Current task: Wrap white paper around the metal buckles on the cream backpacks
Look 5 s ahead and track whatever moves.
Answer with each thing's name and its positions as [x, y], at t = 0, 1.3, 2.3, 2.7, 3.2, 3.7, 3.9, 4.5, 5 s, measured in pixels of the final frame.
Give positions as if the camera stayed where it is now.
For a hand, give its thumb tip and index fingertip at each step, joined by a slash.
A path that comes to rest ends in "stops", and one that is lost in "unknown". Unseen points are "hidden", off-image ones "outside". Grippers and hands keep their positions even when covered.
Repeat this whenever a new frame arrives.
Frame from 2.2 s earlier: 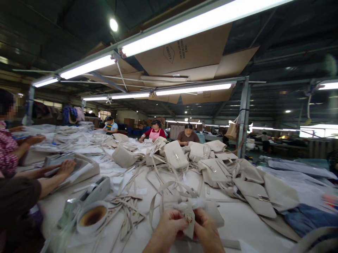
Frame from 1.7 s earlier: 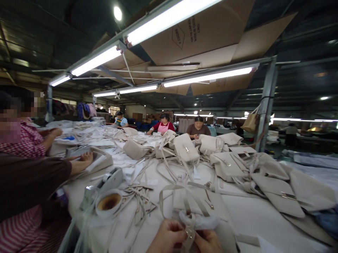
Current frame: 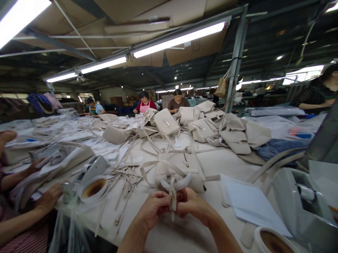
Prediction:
cream tag strap with metal buckle: [173, 199] [174, 201] [176, 205] [179, 204] [179, 205] [176, 204] stops
left hand: [174, 200]/[170, 202] [170, 202]/[165, 203] [176, 205]/[175, 211] [178, 206]/[177, 212] [174, 208]/[176, 215] [174, 208]/[173, 218] [175, 210]/[175, 220] [178, 208]/[175, 211] [173, 216]/[170, 203]
right hand: [173, 207]/[171, 198] [173, 208]/[180, 214] [174, 211]/[173, 212] [175, 208]/[176, 213] [175, 207]/[176, 211] [175, 205]/[173, 206] [173, 207]/[172, 207] [176, 211]/[175, 210] [177, 209]/[179, 211]

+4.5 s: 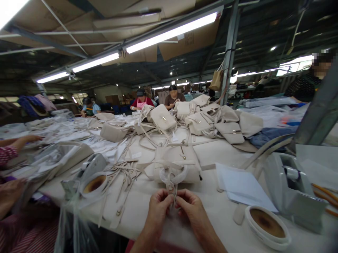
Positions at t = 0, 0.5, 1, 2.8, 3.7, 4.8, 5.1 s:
cream tag strap with metal buckle: [173, 194] [173, 194] [175, 195] [178, 226] hidden [178, 233] [177, 236]
white paper sheet: [244, 188] [244, 188] [244, 188] [244, 188] [244, 188] [186, 227] [187, 233]
left hand: [175, 195]/[173, 199] [171, 204]/[168, 192] [168, 201]/[174, 203] [180, 203]/[178, 194] unknown

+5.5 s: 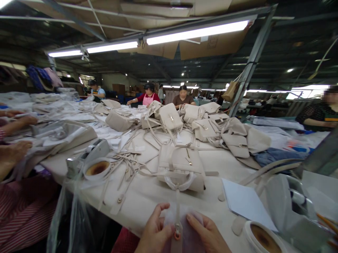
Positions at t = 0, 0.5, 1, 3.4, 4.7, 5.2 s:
cream tag strap with metal buckle: [178, 231] [180, 231] [183, 235] [177, 212] hidden hidden
left hand: [176, 224]/[173, 207] [179, 230]/[174, 215] [161, 244]/[173, 226] [181, 209]/[176, 214] unknown
right hand: [185, 212]/[182, 224] [182, 205]/[178, 216] [179, 212]/[181, 213] [186, 211]/[181, 211] [217, 200]/[209, 200] [300, 202]/[308, 213]

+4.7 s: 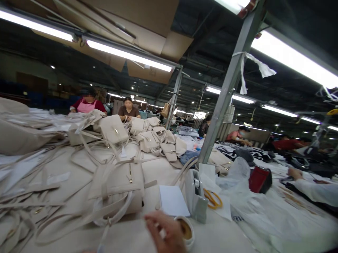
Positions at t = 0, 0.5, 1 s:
right hand: [149, 218]/[143, 221] [198, 189]/[202, 196] [184, 226]/[185, 235]

